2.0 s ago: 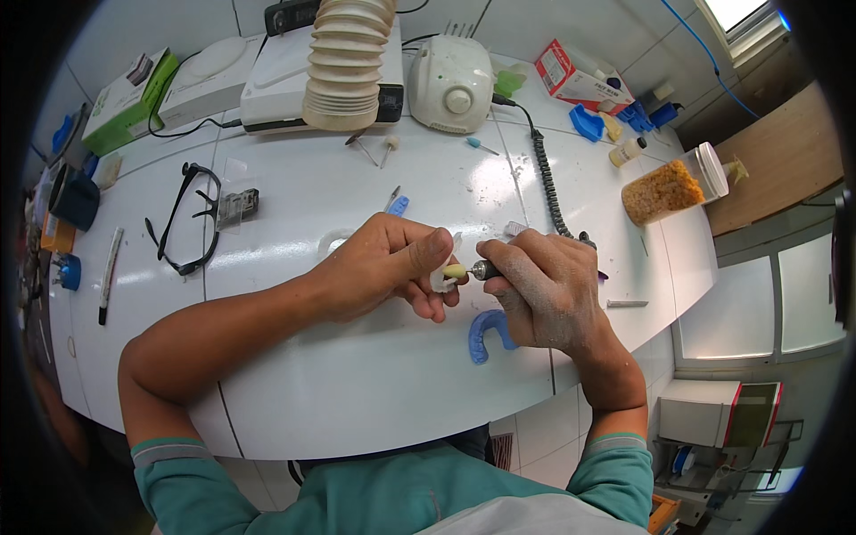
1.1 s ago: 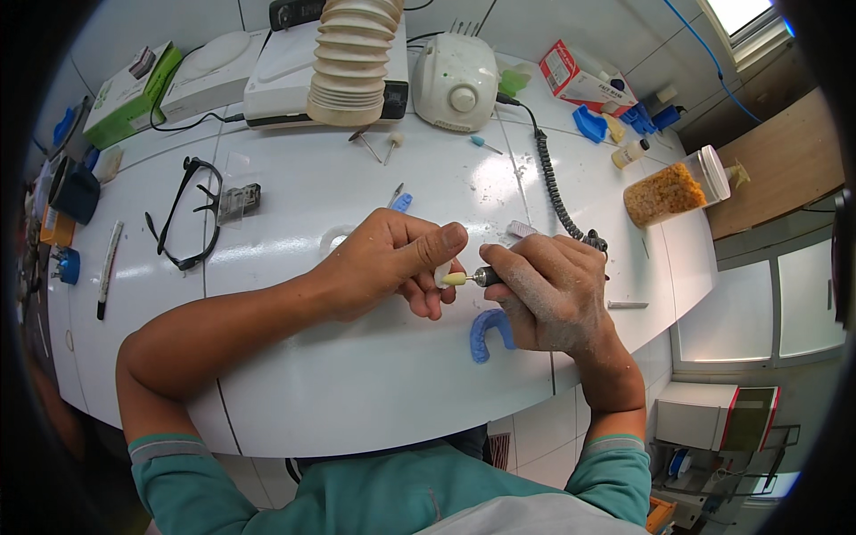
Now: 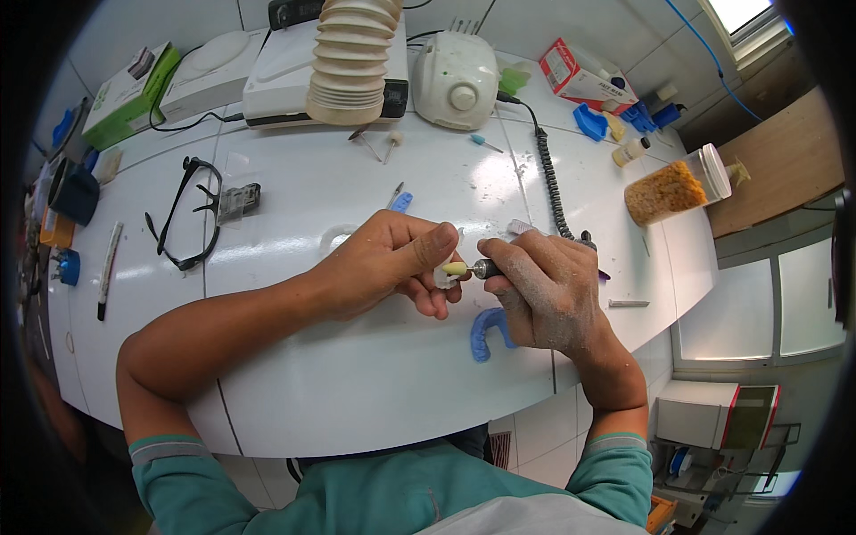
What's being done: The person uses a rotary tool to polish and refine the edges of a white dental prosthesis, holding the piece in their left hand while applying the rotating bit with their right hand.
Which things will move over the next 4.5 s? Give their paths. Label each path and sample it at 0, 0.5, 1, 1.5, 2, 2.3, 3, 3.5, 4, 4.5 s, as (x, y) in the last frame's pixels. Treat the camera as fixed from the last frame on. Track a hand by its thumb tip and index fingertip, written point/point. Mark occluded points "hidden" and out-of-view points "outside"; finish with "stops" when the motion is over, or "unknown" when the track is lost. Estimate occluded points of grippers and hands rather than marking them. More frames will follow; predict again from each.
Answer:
translucent white dental prosthesis: (440, 274) (439, 273) (439, 273) (439, 270) (439, 270) (439, 274) (437, 296) (465, 281) (463, 260) (436, 256)
rotary handpiece with yellow bit: (490, 269) (498, 248) (499, 245) (487, 274) (486, 278) (489, 272) (528, 309) (537, 297) (513, 305) (538, 292)
left hand: (451, 220)/(454, 283) (447, 221)/(454, 280) (447, 220)/(458, 279) (447, 218)/(457, 280) (447, 220)/(454, 282) (451, 222)/(455, 284) (457, 248)/(455, 322) (472, 261)/(469, 271) (470, 279)/(464, 262) (441, 277)/(440, 243)
right hand: (480, 278)/(489, 249) (489, 260)/(500, 238) (488, 258)/(497, 237) (479, 284)/(486, 257) (478, 286)/(486, 257) (481, 283)/(487, 254) (473, 295)/(467, 261) (494, 257)/(499, 242) (484, 269)/(489, 246) (479, 295)/(497, 244)

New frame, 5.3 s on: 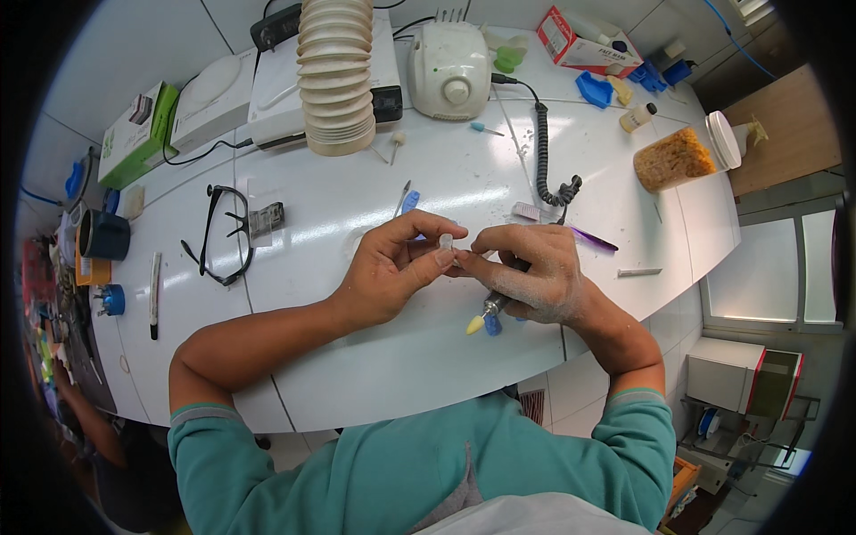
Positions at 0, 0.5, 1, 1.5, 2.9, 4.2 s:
translucent white dental prosthesis: (447, 245) (472, 279) (469, 277) (477, 264) (458, 261) (456, 275)
rotary handpiece with yellow bit: (498, 301) (525, 317) (512, 308) (540, 274) (523, 233) (519, 255)
left hand: (447, 255)/(453, 236) (454, 297)/(459, 280) (464, 313)/(455, 286) (464, 308)/(475, 246) (457, 291)/(457, 233) (450, 297)/(458, 242)
right hand: (488, 276)/(468, 262) (486, 294)/(492, 273) (479, 298)/(484, 269) (490, 279)/(490, 263) (529, 246)/(518, 222) (519, 270)/(497, 238)

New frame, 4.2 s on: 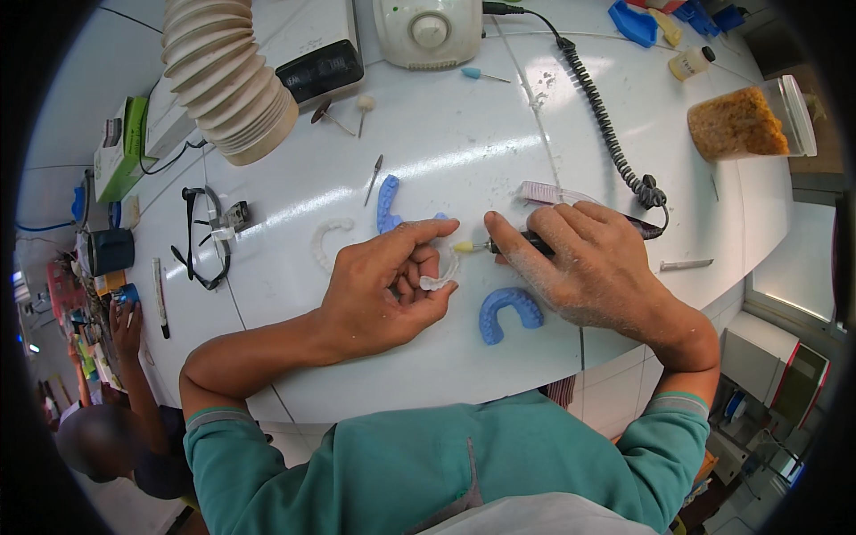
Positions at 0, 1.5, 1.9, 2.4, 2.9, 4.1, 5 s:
right hand: (533, 259)/(503, 220) (536, 271)/(504, 236) (536, 272)/(503, 237) (514, 267)/(515, 227) (517, 265)/(510, 226) (509, 273)/(504, 227) (511, 273)/(504, 227)

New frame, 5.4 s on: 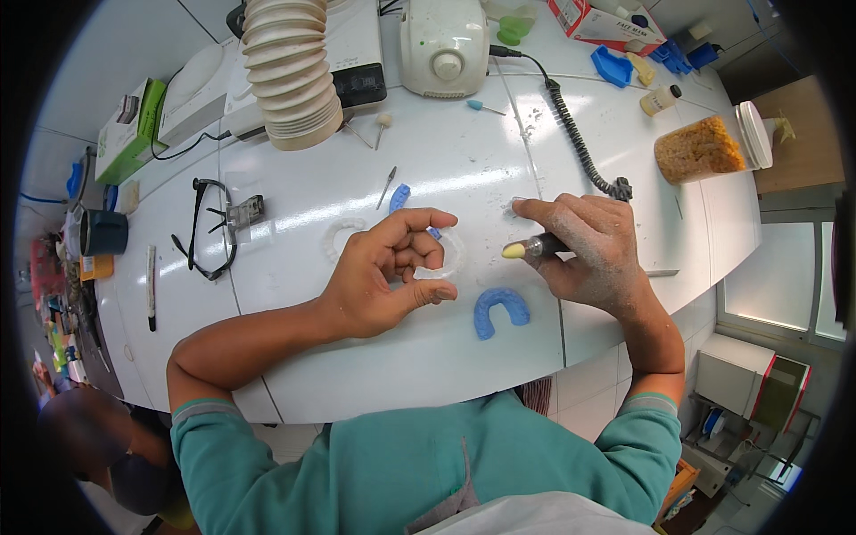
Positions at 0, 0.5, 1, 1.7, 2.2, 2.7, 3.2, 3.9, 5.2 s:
translucent white dental prosthesis: (455, 257) (439, 242) (446, 238) (447, 234) (450, 225) (461, 251) (457, 243) (458, 236) (464, 266)
rotary handpiece with yellow bit: (546, 245) (501, 267) (509, 269) (518, 270) (528, 260) (530, 265) (525, 268) (525, 260) (510, 242)
left hand: (452, 295)/(450, 224) (449, 260)/(466, 207) (446, 269)/(457, 238) (421, 218)/(439, 201) (428, 223)/(432, 206) (444, 253)/(454, 236) (434, 232)/(442, 227) (434, 233)/(441, 231) (448, 249)/(464, 244)
right hand: (513, 255)/(520, 215) (469, 243)/(449, 235) (488, 242)/(470, 252) (458, 247)/(465, 236) (476, 234)/(468, 233) (475, 263)/(486, 260) (458, 261)/(464, 237) (460, 252)/(470, 237) (454, 305)/(510, 244)

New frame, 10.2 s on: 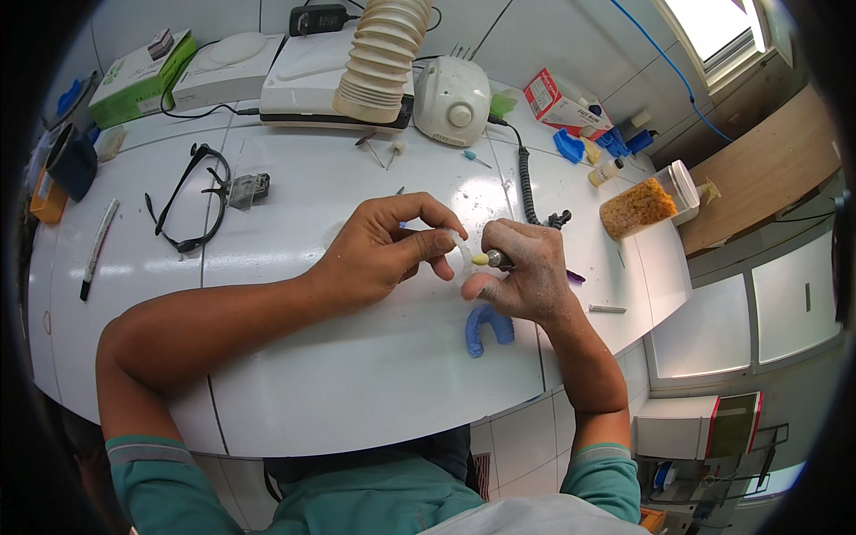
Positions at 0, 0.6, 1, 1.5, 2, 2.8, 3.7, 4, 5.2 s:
translucent white dental prosthesis: (465, 257) (474, 251) (467, 250) (477, 261) (470, 273) stops
rotary handpiece with yellow bit: (500, 258) (522, 276) (517, 278) (510, 253) (503, 254) stops
left hand: (451, 241)/(458, 241) (449, 239)/(460, 233) (450, 253)/(469, 234) (451, 262)/(464, 248) (451, 260)/(466, 252) (450, 263)/(466, 257) (462, 261)/(463, 257) (462, 265)/(463, 259) (452, 264)/(460, 255)
right hand: (445, 303)/(491, 265) (455, 290)/(487, 263) (459, 275)/(487, 268) (459, 298)/(502, 262) (461, 316)/(496, 260) (455, 326)/(490, 265) (453, 315)/(492, 264) stops

